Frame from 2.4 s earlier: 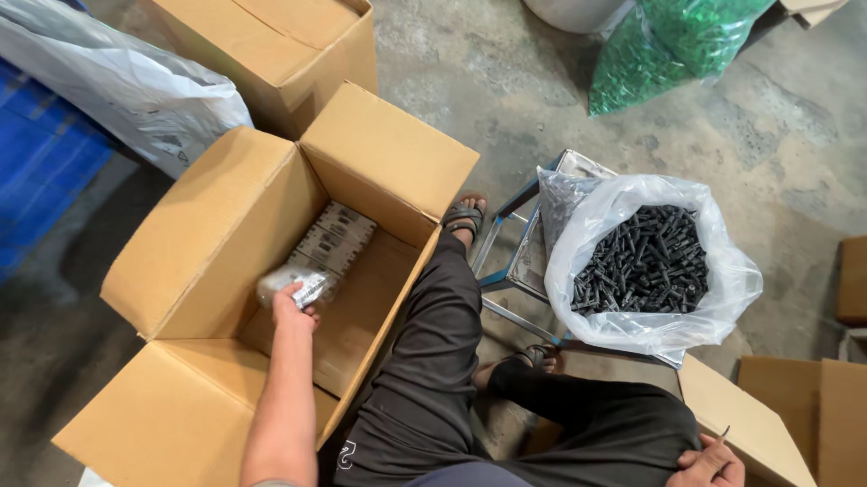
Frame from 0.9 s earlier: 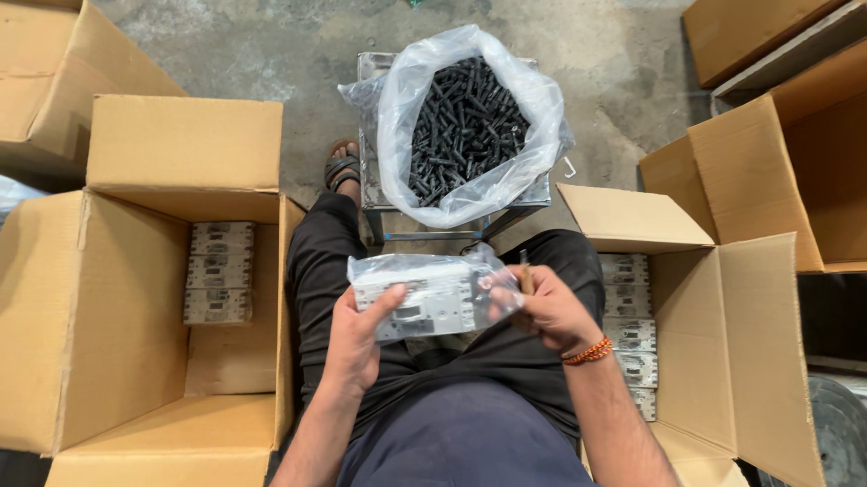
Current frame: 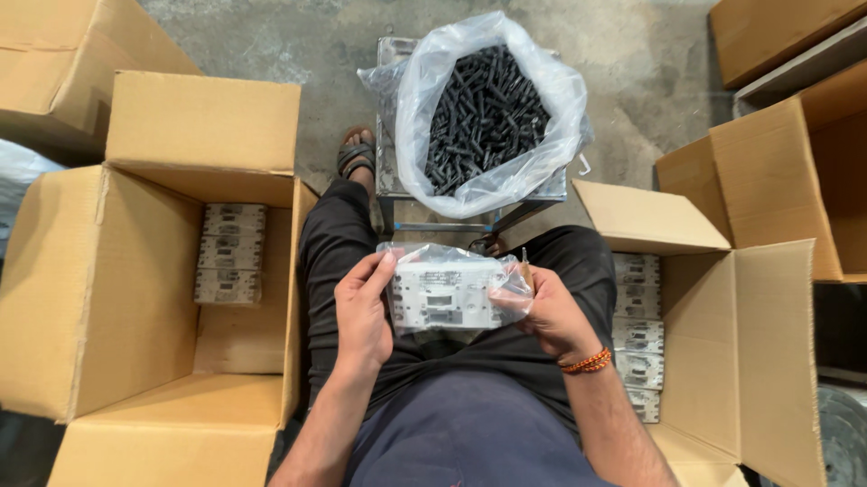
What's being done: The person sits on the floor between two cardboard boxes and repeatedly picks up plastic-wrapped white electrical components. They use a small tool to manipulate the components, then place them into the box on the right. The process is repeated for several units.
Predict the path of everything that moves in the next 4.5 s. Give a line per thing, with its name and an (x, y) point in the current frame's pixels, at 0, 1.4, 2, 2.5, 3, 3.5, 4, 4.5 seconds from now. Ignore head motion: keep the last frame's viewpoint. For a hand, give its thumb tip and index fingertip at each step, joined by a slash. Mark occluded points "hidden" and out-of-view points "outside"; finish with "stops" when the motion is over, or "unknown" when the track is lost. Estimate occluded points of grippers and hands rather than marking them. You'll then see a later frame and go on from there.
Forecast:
white circuit breaker housing: (447, 294) (448, 279) (461, 301) (444, 345) (397, 291) (382, 270) (393, 265) (396, 268)
small clear plastic bag: (450, 287) (431, 269) (354, 275) (405, 360) (380, 336) (374, 314) (384, 313) (373, 305)
small wooden-handled tool: (526, 272) (533, 270) (537, 271) (483, 288) (472, 123) (524, 195) (470, 286) (438, 315)
left hand: (388, 256)/(401, 251) (355, 242)/(354, 246) (341, 260)/(328, 229) (433, 384)/(446, 310) (410, 337)/(396, 280) (407, 315)/(377, 257) (418, 312)/(386, 252) (423, 313)/(386, 256)
right hand: (493, 295)/(495, 288) (496, 279)/(490, 263) (505, 274)/(492, 268) (458, 304)/(447, 300) (465, 144)/(479, 136) (495, 210)/(497, 210) (462, 291)/(456, 278) (460, 320)/(438, 296)

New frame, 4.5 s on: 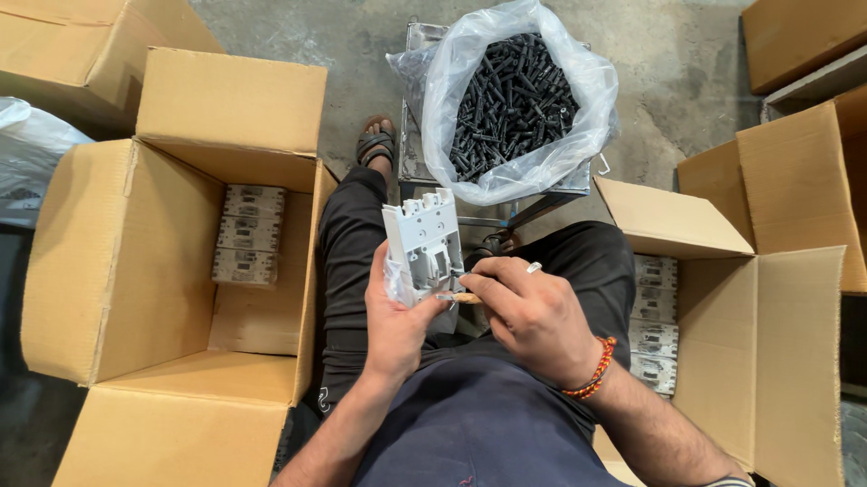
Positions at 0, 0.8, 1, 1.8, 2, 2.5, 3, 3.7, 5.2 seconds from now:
white circuit breaker housing: (425, 249) (435, 253) (417, 246) (426, 255) (458, 269) (420, 247) (470, 297) (505, 304) (499, 315)
small clear plastic bag: (401, 284) (408, 291) (395, 288) (403, 300) (422, 316) (395, 289) (443, 327) (393, 264) (451, 248)
small wooden-handled tool: (467, 296) (496, 273) (495, 267) (469, 280) (478, 294) (522, 294) (526, 259) (560, 312) (530, 325)
left hand: (450, 295)/(415, 236) (450, 296)/(421, 240) (441, 290)/(406, 235) (437, 288)/(405, 238) (446, 291)/(440, 254) (433, 300)/(411, 237) (458, 346)/(465, 266) (372, 235)/(385, 226) (443, 249)/(443, 230)
right hand: (488, 302)/(469, 276) (468, 279)/(475, 266) (475, 283)/(485, 256) (483, 302)/(479, 285) (486, 297)/(479, 316) (512, 298)/(523, 309) (498, 306)/(490, 254) (524, 331)/(512, 267) (511, 333)/(508, 279)

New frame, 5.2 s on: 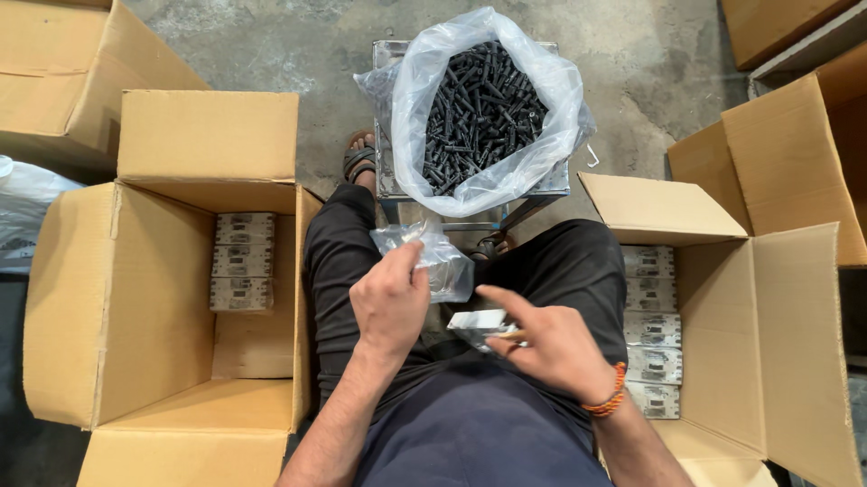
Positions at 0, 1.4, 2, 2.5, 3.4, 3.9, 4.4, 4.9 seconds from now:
white circuit breaker housing: (481, 325) (500, 294) (499, 295) (493, 284) (464, 330) (677, 291) (609, 280) hidden
small clear plastic bag: (427, 262) (432, 266) (490, 282) (490, 280) (464, 330) (673, 292) (609, 280) hidden
small wooden-handled tool: (512, 333) (565, 296) (524, 310) (538, 317) (503, 292) (739, 293) (697, 278) (658, 264)
left hand: (418, 264)/(417, 245) (471, 290)/(467, 286) (489, 297)/(488, 289) (481, 285)/(478, 286) (455, 306)/(459, 296) (472, 289)/(463, 263) (396, 285)/(364, 272) (387, 270)/(353, 253)
right hand: (495, 342)/(487, 288) (526, 297)/(529, 265) (505, 308)/(521, 262) (512, 326)/(515, 271) (476, 308)/(494, 308) (723, 286)/(701, 296) (631, 277)/(616, 281) (622, 274)/(636, 289)

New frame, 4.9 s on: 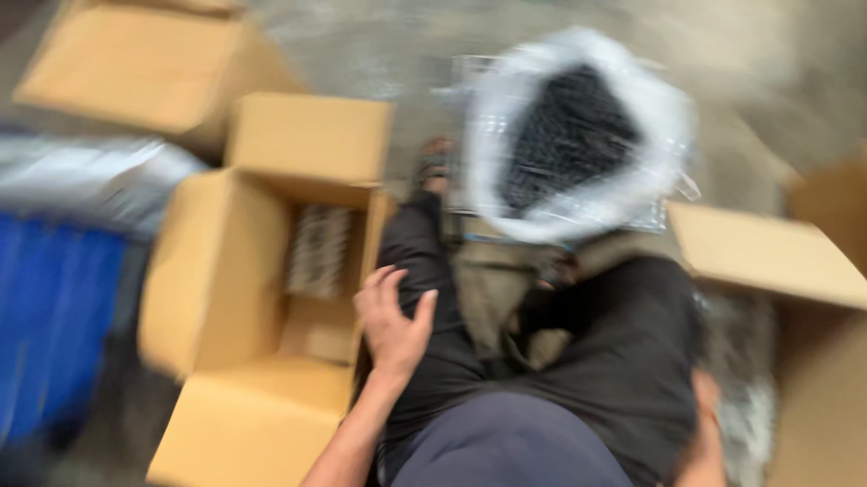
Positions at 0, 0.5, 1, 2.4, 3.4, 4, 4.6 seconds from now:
white circuit breaker housing: (313, 280) (313, 280) (282, 283) (470, 349) (476, 343) (494, 326) (479, 360)
small clear plastic bag: (313, 283) (313, 283) (281, 282) (480, 349) (483, 345) (415, 309) (406, 348)
small wooden-handled tool: (731, 342) (689, 318) (690, 315) (589, 361) (567, 348) (584, 333) (562, 334)
left hand: (429, 294)/(400, 271) (285, 257)/(271, 269) (285, 272)/(294, 276) (441, 356)/(442, 334) (423, 311)/(446, 312) (352, 277)/(361, 281) (378, 326)/(406, 307)
right hand: (686, 338)/(700, 358) (660, 299)/(671, 320) (656, 290)/(667, 305) (572, 365)/(572, 359) (513, 360)/(510, 326) (546, 330)/(538, 319) (527, 336)/(513, 325)

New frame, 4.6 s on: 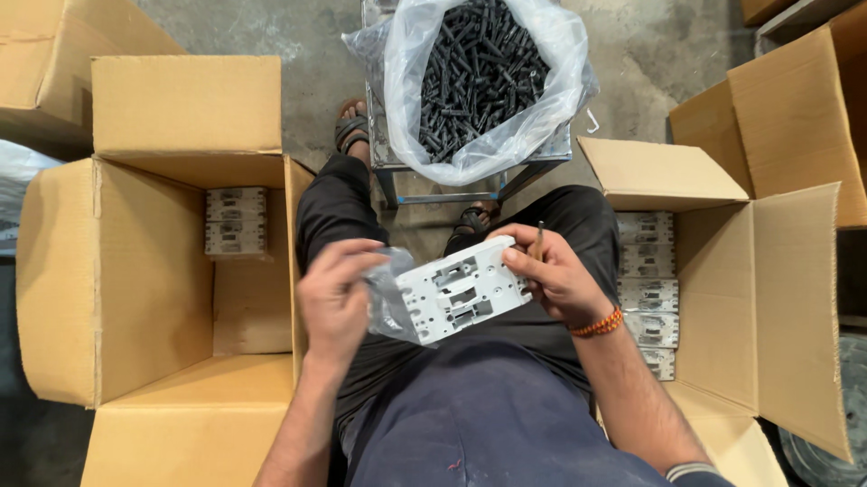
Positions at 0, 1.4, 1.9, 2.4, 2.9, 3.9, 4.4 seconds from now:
white circuit breaker housing: (463, 289) (386, 260) (394, 254) (393, 250) (400, 250) (381, 257) (418, 262)
small clear plastic bag: (387, 295) (415, 320) (425, 309) (429, 307) (435, 314) (420, 279) (404, 274)
small wooden-handled tool: (538, 245) (465, 86) (488, 237) (465, 262) (463, 272) (439, 281) (460, 301)
small black plastic pin: hidden hidden (436, 260) (421, 269) (423, 277) hidden hidden
left hand: (351, 281)/(377, 255) (411, 309)/(381, 259) (420, 300)/(387, 252) (417, 301)/(382, 246) (419, 299)/(385, 250) (411, 285)/(366, 255) (410, 287)/(395, 264)
right hand: (506, 253)/(488, 249) (468, 87)/(464, 86) (455, 249)/(457, 246) (434, 265)/(446, 255) (427, 281)/(444, 275) (452, 299)/(442, 281) (461, 282)/(460, 300)

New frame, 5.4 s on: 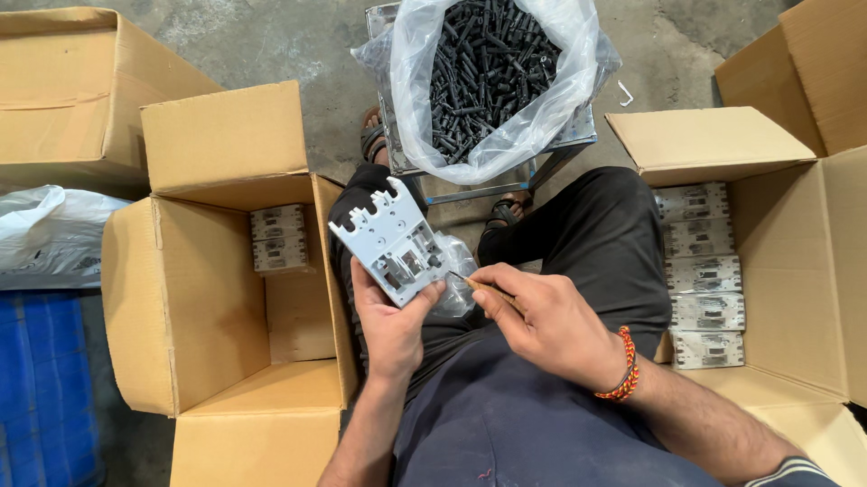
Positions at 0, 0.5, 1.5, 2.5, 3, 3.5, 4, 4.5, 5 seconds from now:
white circuit breaker housing: (390, 243) (401, 257) (452, 260) (500, 289) (493, 282) (521, 252) (505, 279) (500, 282) (510, 275)
small clear plastic bag: (452, 276) (454, 272) (472, 312) (452, 294) (407, 250) (413, 236) (402, 252) (420, 238) (478, 265)
small wooden-handled tool: (492, 291) (479, 285) (545, 263) (578, 280) (558, 291) (622, 244) (593, 276) (575, 285) (571, 280)
left hand: (437, 283)/(392, 249) (442, 287)/(398, 259) (457, 312)/(437, 243) (456, 265)/(449, 262) (461, 271)/(455, 263) (476, 285)/(473, 276) (481, 258)/(459, 251) (480, 271)/(478, 266) (491, 275)/(487, 275)
right hand: (478, 297)/(473, 280) (482, 295)/(474, 288) (515, 295)/(521, 262) (524, 279)/(527, 263) (518, 281)/(523, 261) (579, 234)/(570, 234) (545, 265)/(544, 254) (544, 266)/(544, 251) (528, 276)/(549, 229)

